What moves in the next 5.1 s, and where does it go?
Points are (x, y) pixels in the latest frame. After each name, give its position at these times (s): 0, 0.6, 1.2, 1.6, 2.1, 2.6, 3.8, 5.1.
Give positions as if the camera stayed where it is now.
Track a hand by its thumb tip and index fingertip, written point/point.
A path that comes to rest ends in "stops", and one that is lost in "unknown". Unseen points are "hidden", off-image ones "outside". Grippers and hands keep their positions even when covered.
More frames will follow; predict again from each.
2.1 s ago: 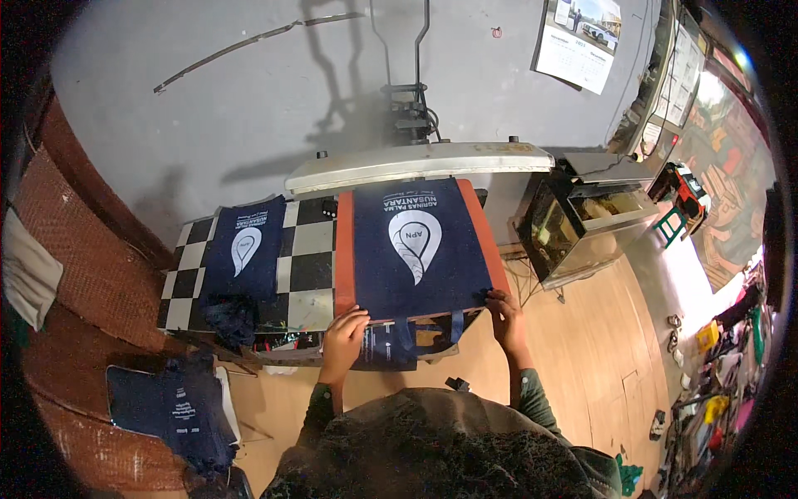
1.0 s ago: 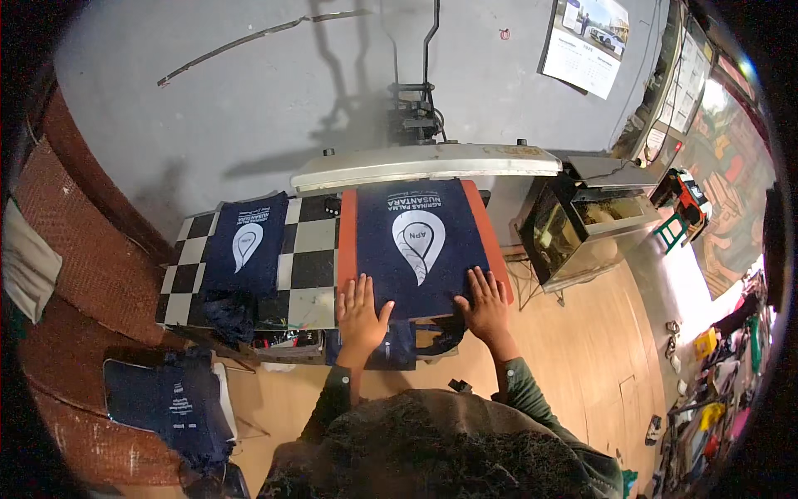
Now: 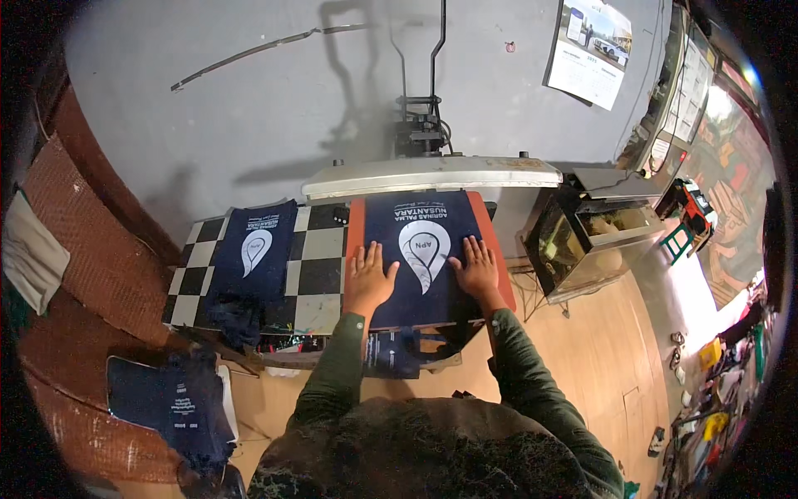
navy tote bag with white logo: (421, 258) (424, 258) (426, 262) (426, 259) (426, 262) (441, 316) stops
heat press upper plate with black lever handle: (426, 172) (426, 172) (426, 172) (426, 172) (426, 172) (426, 172) (418, 174) (433, 224)
left hand: (396, 265)/(378, 244) (429, 297)/(416, 273) (370, 334)/(375, 317) (367, 330)/(372, 319) (383, 332)/(377, 317) (452, 268)/(452, 244) outside (412, 15)/(418, 3)
right hand: (451, 259)/(468, 238) (440, 295)/(457, 268) (488, 324)/(483, 302) (490, 323)/(486, 303) (489, 321)/(486, 302) (489, 272)/(479, 247) outside (442, 16)/(439, 11)

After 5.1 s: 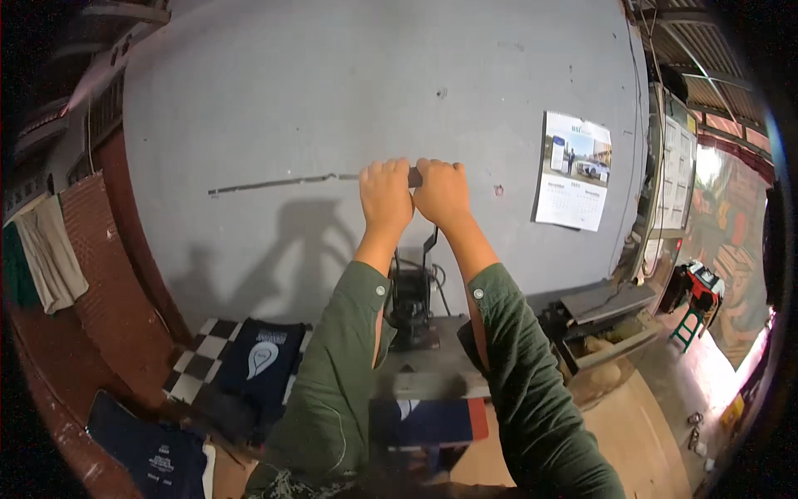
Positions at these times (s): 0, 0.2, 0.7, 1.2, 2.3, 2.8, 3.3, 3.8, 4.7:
navy tote bag with white logo: (418, 422) (418, 422) (418, 422) (418, 422) (418, 422) (418, 422) (418, 422) (418, 422) (406, 459)
heat press upper plate with black lever handle: (414, 362) (415, 369) (410, 393) (408, 389) (409, 379) stops
left hand: (398, 185)/(403, 174) (398, 224)/(402, 207) (395, 349)/(400, 325) (400, 389)/(402, 377) (409, 428)/(406, 408) (329, 407)/(324, 394) (331, 414)/(333, 404) (330, 412)/(332, 404) (378, 454)/(373, 448)
right hand: (423, 185)/(421, 180) (428, 228)/(424, 217) (422, 350)/(418, 331) (417, 391)/(418, 382) (421, 426)/(421, 405) (476, 414)/(489, 397) (480, 409)/(485, 397) (479, 409)/(483, 396) (430, 462)/(426, 456)

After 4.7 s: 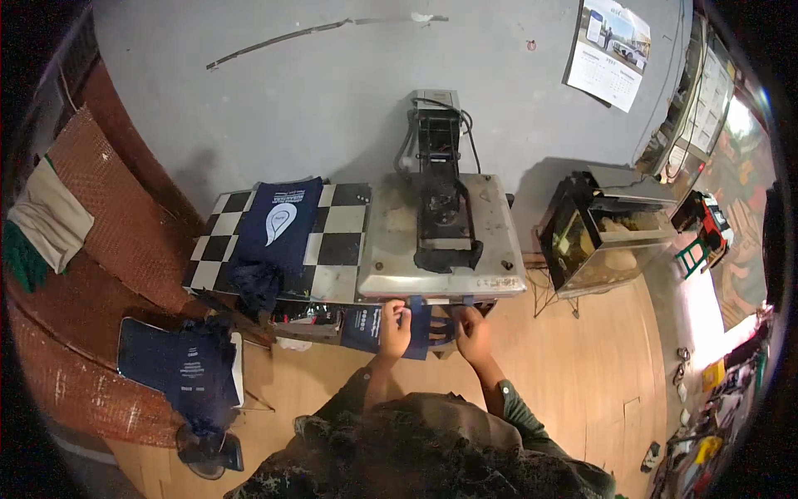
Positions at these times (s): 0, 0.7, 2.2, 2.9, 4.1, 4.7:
navy tote bag with white logo: (436, 314) (452, 319) (442, 304) (443, 304) (439, 325) (444, 321)
left hand: (407, 310)/(403, 304) (418, 334)/(415, 336) (424, 320)/(424, 313) (421, 319)/(419, 312) (424, 333)/(421, 328) (441, 336)/(439, 332)
right hand: (461, 319)/(457, 311) (424, 302)/(418, 306) (432, 322)/(432, 317) (431, 323)/(432, 317) (453, 335)/(450, 328) (461, 340)/(455, 328)

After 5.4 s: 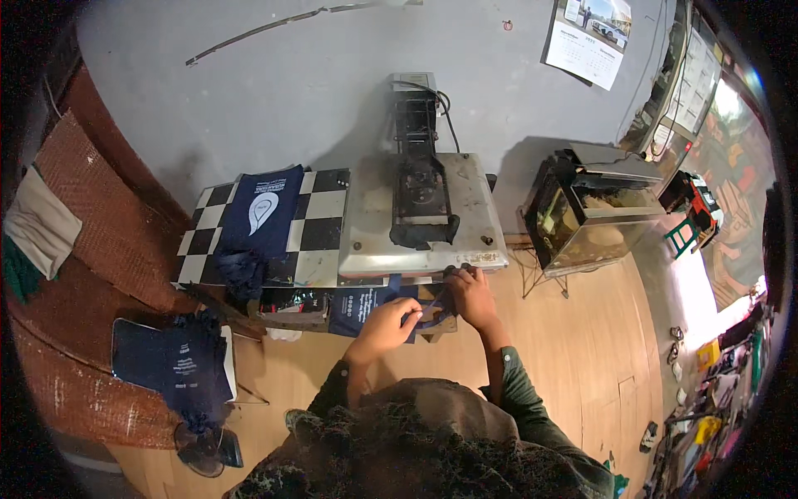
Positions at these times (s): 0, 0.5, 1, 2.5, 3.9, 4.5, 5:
navy tote bag with white logo: (425, 299) (428, 294) (429, 294) (423, 296) (422, 313) stops
left hand: (421, 315)/(418, 310) (422, 297)/(417, 292) (427, 298)/(424, 293) (417, 307)/(413, 302) (402, 313)/(402, 308) (401, 307)/(398, 313) (400, 316)/(400, 314)
right hand: (456, 291)/(447, 279) (452, 304)/(444, 292) (440, 303)/(440, 293) (432, 316)/(434, 305) (443, 314)/(443, 310) (448, 304)/(452, 301) (441, 313)/(448, 302)

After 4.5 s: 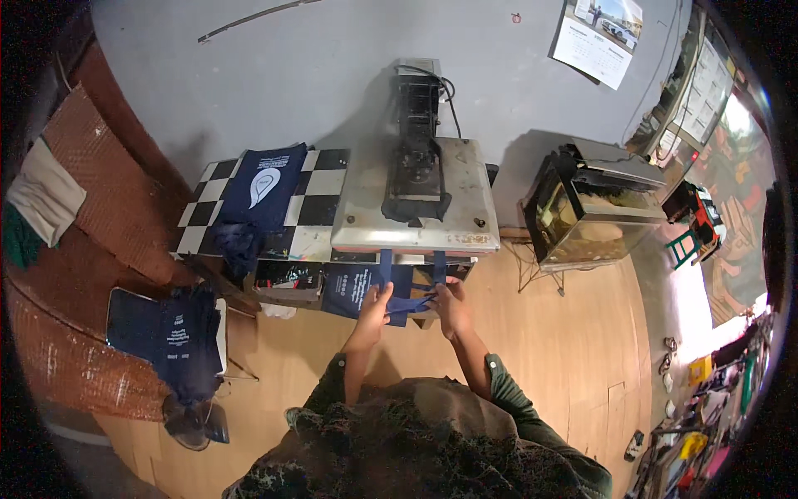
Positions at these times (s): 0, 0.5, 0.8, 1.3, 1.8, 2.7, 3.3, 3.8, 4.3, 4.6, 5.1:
left hand: (391, 285)/(388, 290) (390, 294)/(390, 292) (392, 300)/(391, 286) (382, 299)/(379, 286) (378, 296)/(379, 281) (390, 309)/(392, 298) (394, 262)/(398, 260) (392, 275)/(397, 268) (390, 288)/(397, 278) (387, 295)/(394, 286) (383, 292)/(388, 289)
right hand: (438, 285)/(442, 282) (430, 294)/(438, 283) (431, 297)/(431, 286) (435, 295)/(432, 285) (435, 289)/(445, 278) (387, 256)/(384, 259) (385, 300)/(393, 296) (440, 258)/(445, 255) (441, 275)/(439, 275) (441, 284)/(439, 281) (441, 295)/(440, 295)

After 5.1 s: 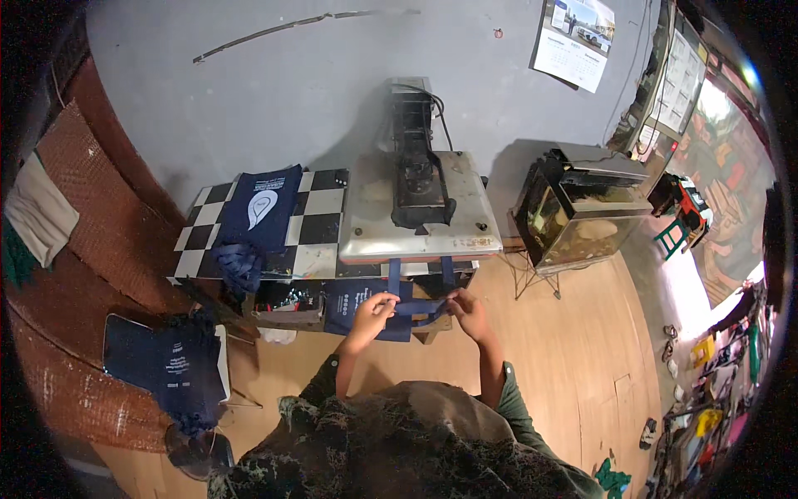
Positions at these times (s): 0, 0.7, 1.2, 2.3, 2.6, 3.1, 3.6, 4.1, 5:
navy tote bag with white logo: (421, 298) (421, 300) (421, 301) (421, 282) (421, 290) (420, 300) stops
left hand: (393, 303)/(396, 300) (401, 308)/(399, 308) (399, 310)/(389, 297) (398, 270)/(403, 271) (397, 291)/(403, 289) (395, 303)/(400, 301) (396, 311)/(398, 308) stops
right hand: (449, 301)/(447, 301) (447, 303)/(447, 304) (444, 304)/(455, 298) (442, 263)/(441, 265) (449, 281)/(445, 281) (450, 300)/(450, 293) (448, 307)/(448, 305) stops

